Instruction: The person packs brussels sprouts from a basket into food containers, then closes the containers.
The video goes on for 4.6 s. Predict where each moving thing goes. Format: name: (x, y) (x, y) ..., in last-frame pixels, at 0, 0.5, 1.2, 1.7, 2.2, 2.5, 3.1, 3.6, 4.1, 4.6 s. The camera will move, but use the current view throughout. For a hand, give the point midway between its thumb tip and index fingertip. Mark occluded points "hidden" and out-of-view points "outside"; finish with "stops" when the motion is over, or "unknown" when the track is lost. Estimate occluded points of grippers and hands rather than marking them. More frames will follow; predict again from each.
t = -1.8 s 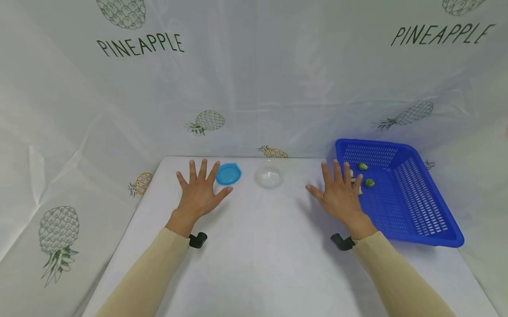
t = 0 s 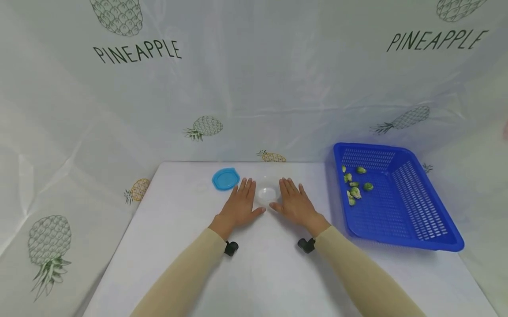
clear plastic food container: (268, 192) (267, 201) (265, 215) stops

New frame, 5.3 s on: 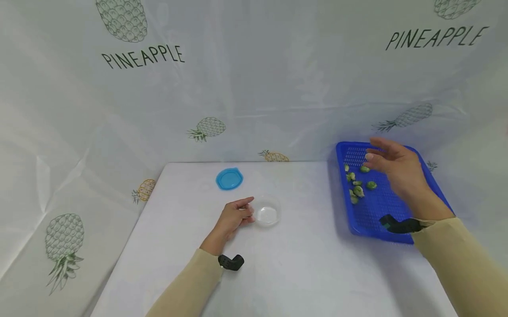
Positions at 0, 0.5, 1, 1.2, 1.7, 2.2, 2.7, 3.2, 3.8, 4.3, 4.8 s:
green brussels sprout: (371, 186) (371, 186) (371, 186) (371, 186) (371, 186) (373, 184) (373, 185) (374, 178) (374, 174) (372, 170) (368, 169)
right hand: (374, 147) (385, 149) (384, 164) (381, 170) (375, 181) (375, 186) (376, 186) (375, 179) (377, 174) (376, 171) (372, 170)

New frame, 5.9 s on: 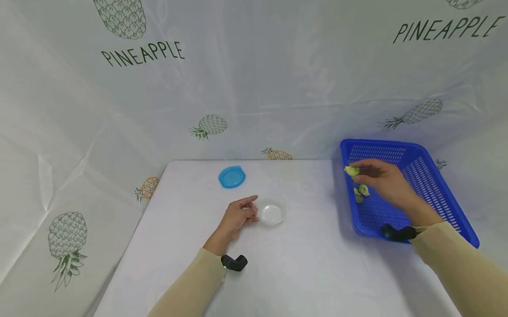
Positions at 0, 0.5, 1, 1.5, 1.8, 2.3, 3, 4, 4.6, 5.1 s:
green brussels sprout: (352, 171) (339, 174) (324, 178) (311, 183) (302, 187) (295, 191) (285, 195) (274, 199) stops
right hand: (358, 173) (345, 176) (330, 179) (316, 186) (307, 191) (299, 193) (288, 198) (276, 202) (274, 203) (273, 204)

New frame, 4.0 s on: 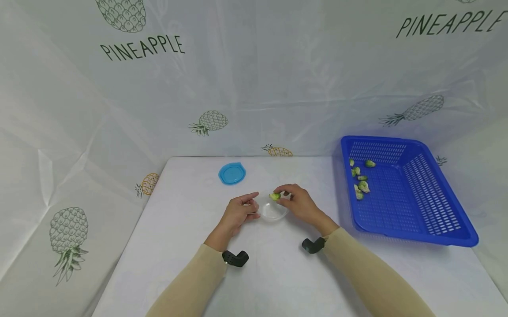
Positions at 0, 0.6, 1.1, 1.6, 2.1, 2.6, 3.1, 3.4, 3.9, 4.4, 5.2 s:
green brussels sprout: (275, 196) (273, 197) (274, 197) (274, 198) (273, 215) stops
right hand: (277, 198) (274, 200) (273, 201) (274, 201) (275, 200) (276, 195) (285, 187) (296, 181) (343, 156) (371, 152) (368, 173)

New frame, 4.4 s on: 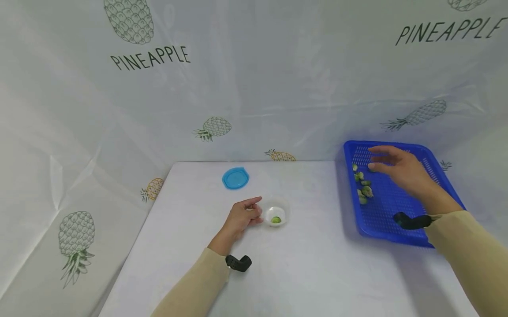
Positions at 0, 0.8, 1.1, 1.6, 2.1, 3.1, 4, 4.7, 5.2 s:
pale green brussels sprout: (367, 191) (367, 191) (367, 191) (367, 191) (371, 192) (374, 178) (372, 170) (353, 174) (336, 179)
right hand: (373, 157) (372, 177) (371, 183) (369, 189) (372, 193) (377, 176) (377, 170) (360, 175) (342, 178)

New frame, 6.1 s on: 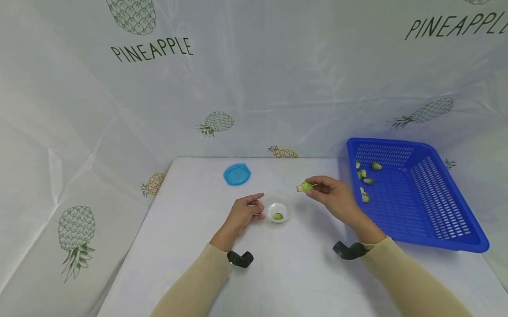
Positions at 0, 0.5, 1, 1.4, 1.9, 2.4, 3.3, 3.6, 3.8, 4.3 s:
pale green brussels sprout: (305, 187) (287, 193) (277, 198) (274, 202) (273, 206) (272, 209) (276, 204) stops
right hand: (310, 189) (290, 195) (279, 200) (275, 204) (274, 209) (274, 211) (276, 203) (279, 200) (282, 198) (291, 189)

